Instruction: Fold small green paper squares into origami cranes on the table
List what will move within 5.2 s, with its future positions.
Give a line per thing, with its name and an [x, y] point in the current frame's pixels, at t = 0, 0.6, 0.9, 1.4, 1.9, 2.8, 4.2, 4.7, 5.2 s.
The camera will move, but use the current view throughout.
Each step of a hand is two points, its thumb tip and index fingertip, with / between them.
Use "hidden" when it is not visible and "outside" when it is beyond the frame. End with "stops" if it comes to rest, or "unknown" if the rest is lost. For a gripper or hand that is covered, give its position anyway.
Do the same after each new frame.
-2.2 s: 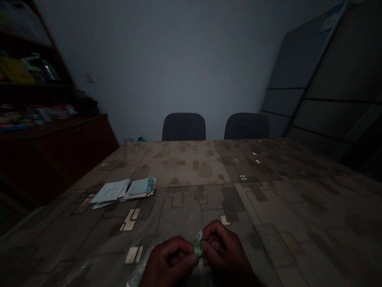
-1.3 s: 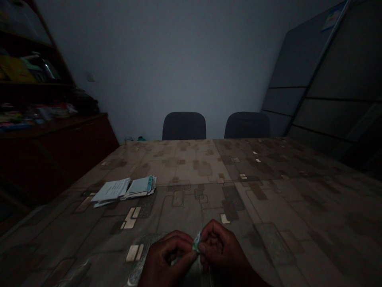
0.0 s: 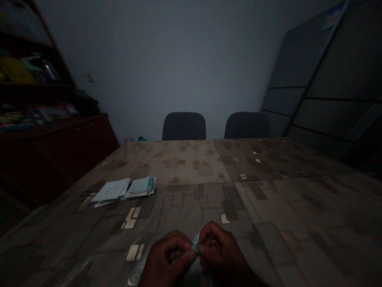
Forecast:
small green origami paper crane: [195, 246] [195, 246] [197, 245] [196, 245] [197, 246] [200, 256] [194, 248] [195, 252] [195, 249]
left hand: [195, 249]/[191, 263] [195, 249]/[193, 261] [196, 250]/[196, 257] [195, 249]/[193, 258] [197, 251]/[192, 255] [198, 263]/[194, 267] unknown
right hand: [194, 247]/[200, 245] [195, 248]/[200, 246] [196, 244]/[201, 243] [196, 247]/[200, 245] [200, 244]/[201, 245] [204, 249]/[198, 254] [199, 254]/[190, 251] [199, 258]/[189, 253] [200, 250]/[192, 247]

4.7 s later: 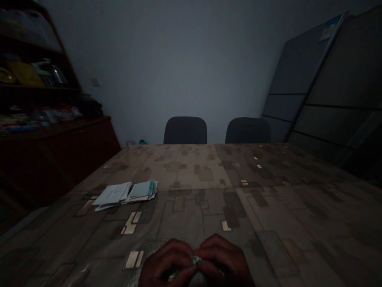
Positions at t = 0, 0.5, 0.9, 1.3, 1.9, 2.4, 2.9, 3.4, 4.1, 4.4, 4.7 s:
small green origami paper crane: [196, 260] [196, 257] [195, 252] [196, 256] [198, 251] [199, 253] [200, 253] [198, 258] [197, 256] stops
right hand: [201, 266]/[190, 261] [201, 258]/[193, 255] [207, 254]/[199, 258] [206, 258]/[198, 260] [204, 264]/[195, 260] [201, 261]/[197, 262] [202, 259]/[200, 266] [200, 267]/[194, 264] [199, 259]/[199, 262] stops

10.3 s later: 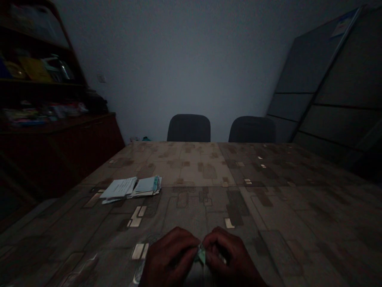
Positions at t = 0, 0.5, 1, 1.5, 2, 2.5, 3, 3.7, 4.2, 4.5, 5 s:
small green origami paper crane: [201, 255] [200, 255] [202, 251] [200, 252] [201, 252] [201, 251] [202, 254] [200, 249] [201, 254] [202, 249] [205, 244]
left hand: [195, 248]/[201, 251] [193, 248]/[199, 252] [193, 243]/[196, 238] [194, 251]/[196, 254] [194, 253]/[195, 261] [196, 249]/[196, 250] [198, 249]/[201, 251] [195, 242]/[194, 254] [198, 247]/[196, 258] [198, 244]/[195, 254] [191, 237]/[193, 238]
right hand: [206, 254]/[202, 255] [207, 255]/[202, 256] [208, 251]/[203, 251] [208, 253]/[203, 251] [210, 250]/[207, 259] [210, 247]/[208, 249] [209, 248]/[207, 253] [209, 245]/[209, 250] [208, 250]/[205, 252] [209, 243]/[209, 248] [211, 240]/[210, 248]

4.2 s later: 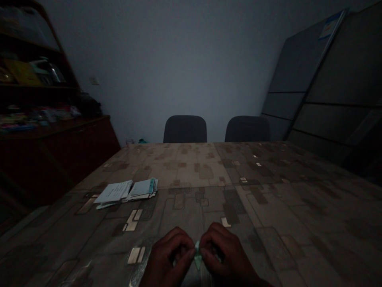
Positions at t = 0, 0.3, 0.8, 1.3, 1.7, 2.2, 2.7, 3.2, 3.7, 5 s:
small green origami paper crane: [198, 254] [198, 249] [201, 244] [201, 247] [196, 250] stops
left hand: [195, 248]/[193, 259] [194, 245]/[192, 255] [188, 238]/[190, 239] [192, 248]/[194, 241] [191, 248]/[188, 251] [196, 248]/[192, 242] [197, 246]/[194, 245] [200, 247]/[194, 248] stops
right hand: [205, 250]/[202, 253] [206, 243]/[205, 248] [207, 240]/[206, 247] [207, 239]/[207, 246] [209, 243]/[204, 248] [205, 252]/[195, 251] [202, 256]/[191, 255] [203, 257]/[195, 255] [200, 263]/[194, 254] [202, 248]/[195, 255]

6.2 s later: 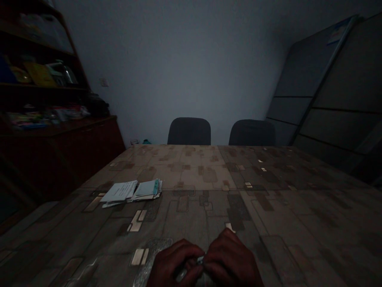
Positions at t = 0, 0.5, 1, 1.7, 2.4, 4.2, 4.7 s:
small green origami paper crane: [201, 260] [201, 260] [201, 257] [201, 253] [201, 253] [263, 195] [262, 194]
left hand: [201, 265]/[205, 262] [199, 264]/[202, 267] [202, 265]/[202, 259] [199, 255]/[199, 260] [196, 248]/[194, 257] unknown
right hand: [208, 260]/[205, 269] [207, 261]/[204, 269] [207, 254]/[207, 263] [205, 253]/[206, 260] [211, 245]/[210, 252] [268, 191]/[262, 191] [260, 196]/[262, 184]

